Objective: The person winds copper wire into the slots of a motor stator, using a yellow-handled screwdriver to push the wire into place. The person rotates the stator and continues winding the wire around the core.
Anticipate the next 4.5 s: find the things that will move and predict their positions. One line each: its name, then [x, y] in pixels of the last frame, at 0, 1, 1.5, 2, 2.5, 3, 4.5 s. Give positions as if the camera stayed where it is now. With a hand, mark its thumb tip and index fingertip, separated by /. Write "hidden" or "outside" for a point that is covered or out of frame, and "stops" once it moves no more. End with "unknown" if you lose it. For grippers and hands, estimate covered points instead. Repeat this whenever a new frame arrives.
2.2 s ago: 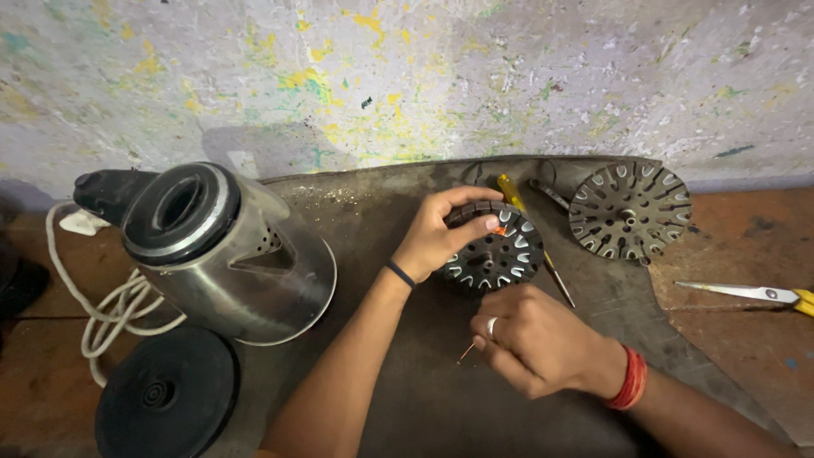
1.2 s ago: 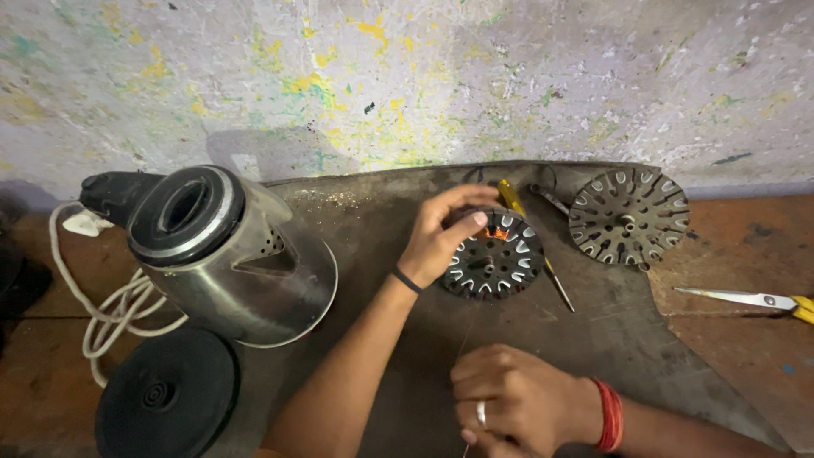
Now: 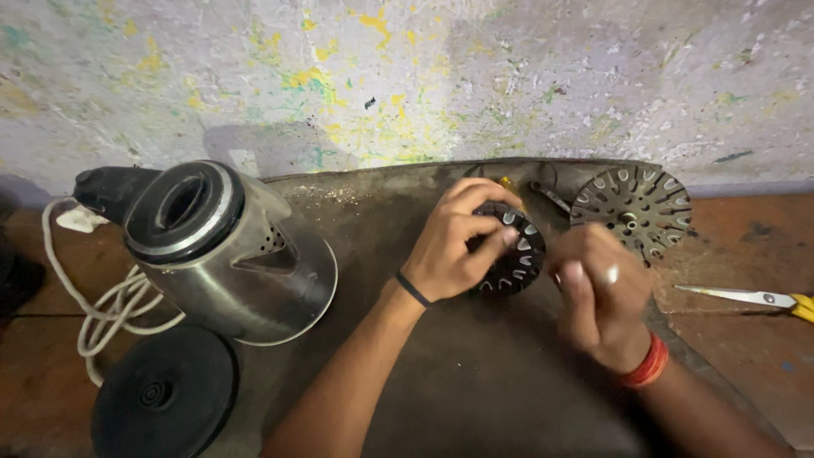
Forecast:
black motor stator with copper coil: [506, 254] [496, 254] stops
thin copper wire: [555, 277] [512, 279] [498, 287] [494, 286] [496, 291] [479, 312] [490, 374]
left hand: [512, 236]/[509, 236] [509, 236]/[502, 205] [476, 199]/[494, 219] [478, 195]/[499, 220] [476, 195]/[494, 218] [476, 192]/[494, 220] [493, 224]/[506, 209]
right hand: [570, 258]/[556, 265] [528, 248]/[536, 263] [513, 262]/[523, 276] [515, 261]/[521, 273] [512, 265]/[519, 276] [489, 295]/[495, 299] [480, 339]/[470, 320]

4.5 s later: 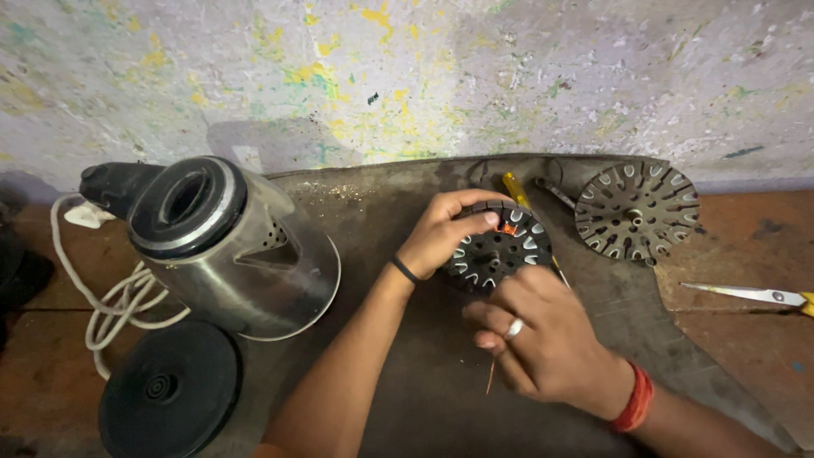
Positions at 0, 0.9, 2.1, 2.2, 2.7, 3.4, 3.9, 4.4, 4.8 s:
black motor stator with copper coil: [497, 248] [497, 251] [500, 277] [500, 278] [498, 267] [496, 250] [498, 249] [496, 250] [488, 251]
thin copper wire: [491, 371] [536, 285] hidden hidden [475, 313] stops
yellow-handled screwdriver: [520, 196] [520, 196] [520, 196] [520, 196] [520, 196] [572, 122] [658, 152] [651, 229] [618, 299]
left hand: [497, 219]/[510, 204] [503, 232]/[505, 208] [513, 253]/[521, 231] [511, 252]/[519, 233] [499, 230]/[495, 231] [486, 212]/[502, 199] [490, 210]/[503, 216] [489, 214]/[500, 218] [485, 214]/[491, 222]
right hand: [481, 336]/[471, 316] [543, 277]/[562, 285] [527, 338]/[532, 344] [510, 347]/[512, 347] [556, 272]/[564, 271] [614, 182]/[601, 178] [560, 194]/[567, 186] [536, 220]/[551, 212] [519, 240]/[534, 247]

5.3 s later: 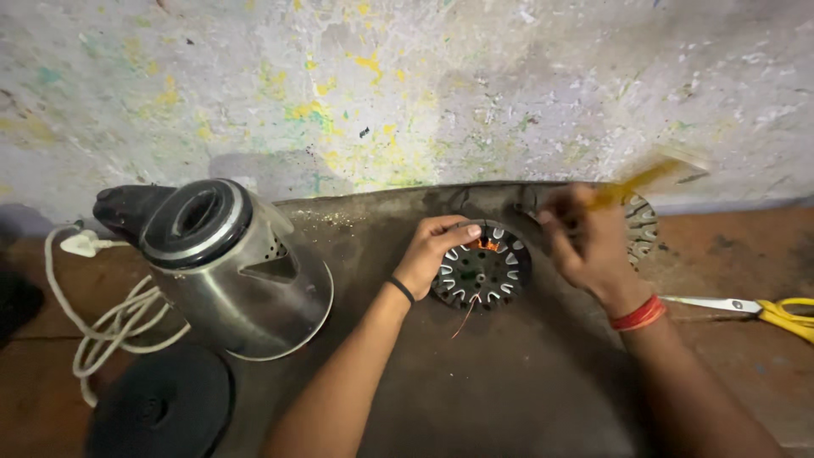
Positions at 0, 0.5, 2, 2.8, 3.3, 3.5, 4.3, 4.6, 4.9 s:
thin copper wire: [464, 319] [464, 319] [447, 364] [523, 241] [497, 287] [497, 288] [484, 325] [489, 323] [490, 321]
yellow-handled screwdriver: [617, 191] [501, 224] [471, 212] stops
left hand: [474, 229]/[482, 237] [478, 234]/[487, 238] [485, 240]/[493, 229] [482, 243]/[490, 217] [481, 236]/[498, 213] [483, 231]/[493, 203] [492, 243]/[494, 212] [494, 244]/[493, 203] [488, 237]/[507, 211]
right hand: [551, 219]/[551, 209] [545, 243]/[551, 236] [493, 299]/[496, 293] [530, 223]/[525, 213] [532, 234]/[510, 218] [528, 230]/[507, 216] [511, 219]/[501, 227] stops

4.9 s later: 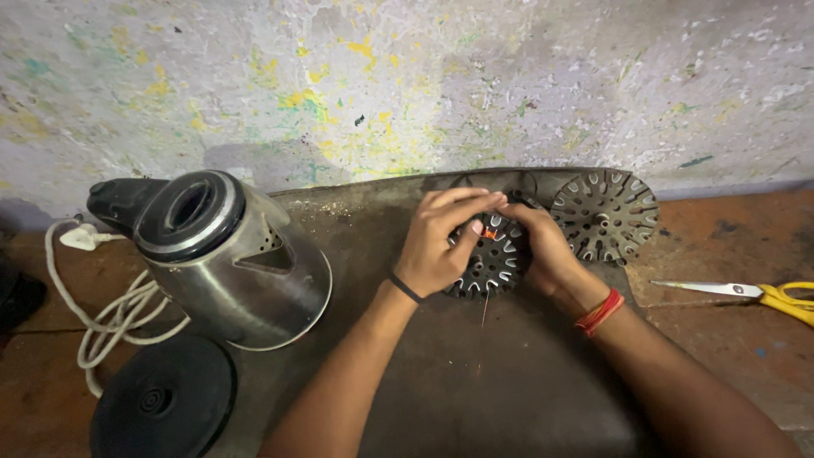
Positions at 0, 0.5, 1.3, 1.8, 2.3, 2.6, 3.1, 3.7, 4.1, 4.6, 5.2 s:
black motor stator with copper coil: [487, 256] [484, 256] [482, 254] [481, 256] [480, 253] [483, 258] [482, 253] [485, 236] [488, 252] [486, 258] [473, 253]
thin copper wire: [485, 309] [482, 308] [481, 314] [481, 305] [491, 349] [476, 320] [465, 306] [504, 379] [498, 382] [497, 353] [496, 324]
left hand: [479, 223]/[498, 196] [498, 231]/[492, 199] [487, 228]/[486, 213] [483, 233]/[484, 210] [478, 241]/[481, 224] [482, 239]/[488, 218] [489, 242]/[489, 207] [486, 243]/[488, 219] [488, 244]/[486, 218] [491, 246]/[485, 224] [485, 243]/[477, 224]
right hand: [506, 207]/[489, 210] [504, 206]/[489, 214] [505, 215]/[496, 220] [519, 209]/[531, 243] [472, 323]/[488, 341] [468, 391]/[487, 390] [466, 275]/[483, 308] [469, 300]/[472, 288] [466, 321]/[461, 308] outside [481, 273]/[494, 270]

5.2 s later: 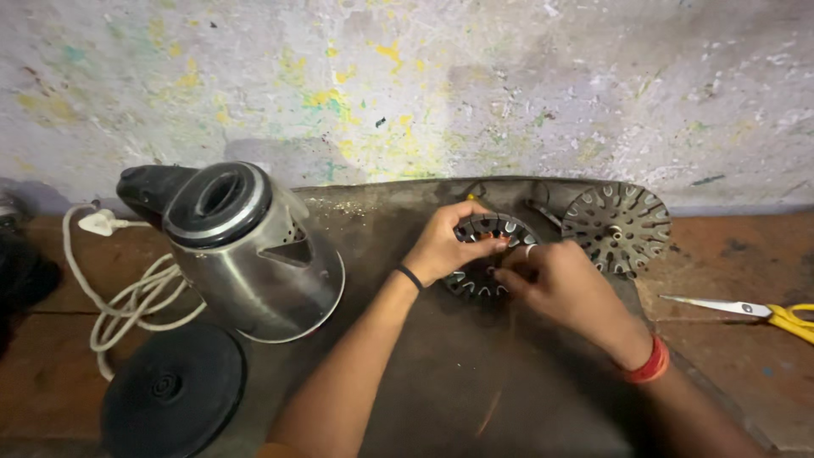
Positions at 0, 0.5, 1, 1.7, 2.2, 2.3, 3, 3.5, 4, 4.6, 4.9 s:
thin copper wire: [511, 324] [468, 375] [458, 362] [444, 344] [500, 324] [480, 376] [482, 365] [474, 364] [478, 343] [486, 361] [487, 334]
left hand: [502, 246]/[495, 228] [502, 246]/[510, 211] [502, 243]/[507, 214] [486, 244]/[505, 243] [486, 233]/[499, 203] [489, 232]/[500, 188] [505, 225]/[508, 196] [512, 245]/[507, 218] [500, 239]/[499, 226] stops
right hand: [500, 274]/[511, 272] [494, 292]/[489, 286] [472, 381]/[483, 364] [456, 346]/[449, 337] [535, 216]/[517, 195] [531, 216]/[514, 194] [537, 214]/[522, 212] [528, 224]/[516, 229] [534, 204]/[547, 223] [491, 320]/[493, 309] [494, 328]/[501, 323]

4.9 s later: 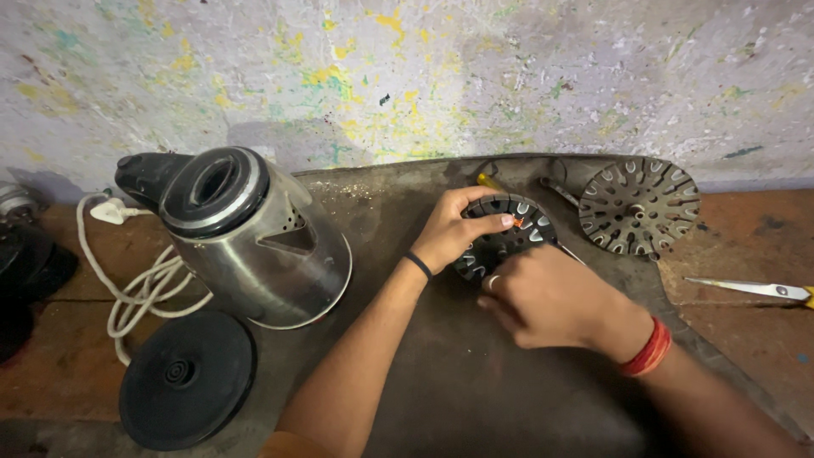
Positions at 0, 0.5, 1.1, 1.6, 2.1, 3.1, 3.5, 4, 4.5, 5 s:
thin copper wire: [490, 318] [475, 298] [476, 300] [475, 306] [491, 300] [471, 378] [497, 279] [495, 295] [495, 296] [498, 305]
left hand: [508, 223]/[510, 207] [509, 223]/[511, 204] [510, 228]/[511, 194] [510, 227]/[511, 196] [498, 214]/[491, 197] [490, 228]/[502, 232] [498, 210]/[500, 178] [501, 215]/[512, 182] [509, 216]/[510, 188] [510, 214]/[507, 202]
right hand: [497, 312]/[505, 307] [465, 396]/[478, 389] [482, 390]/[505, 376] [465, 398]/[500, 386] [539, 273]/[549, 298] [479, 286]/[468, 280] [529, 185]/[526, 180] [531, 190]/[522, 188] [532, 197]/[515, 196] [524, 200]/[542, 231]

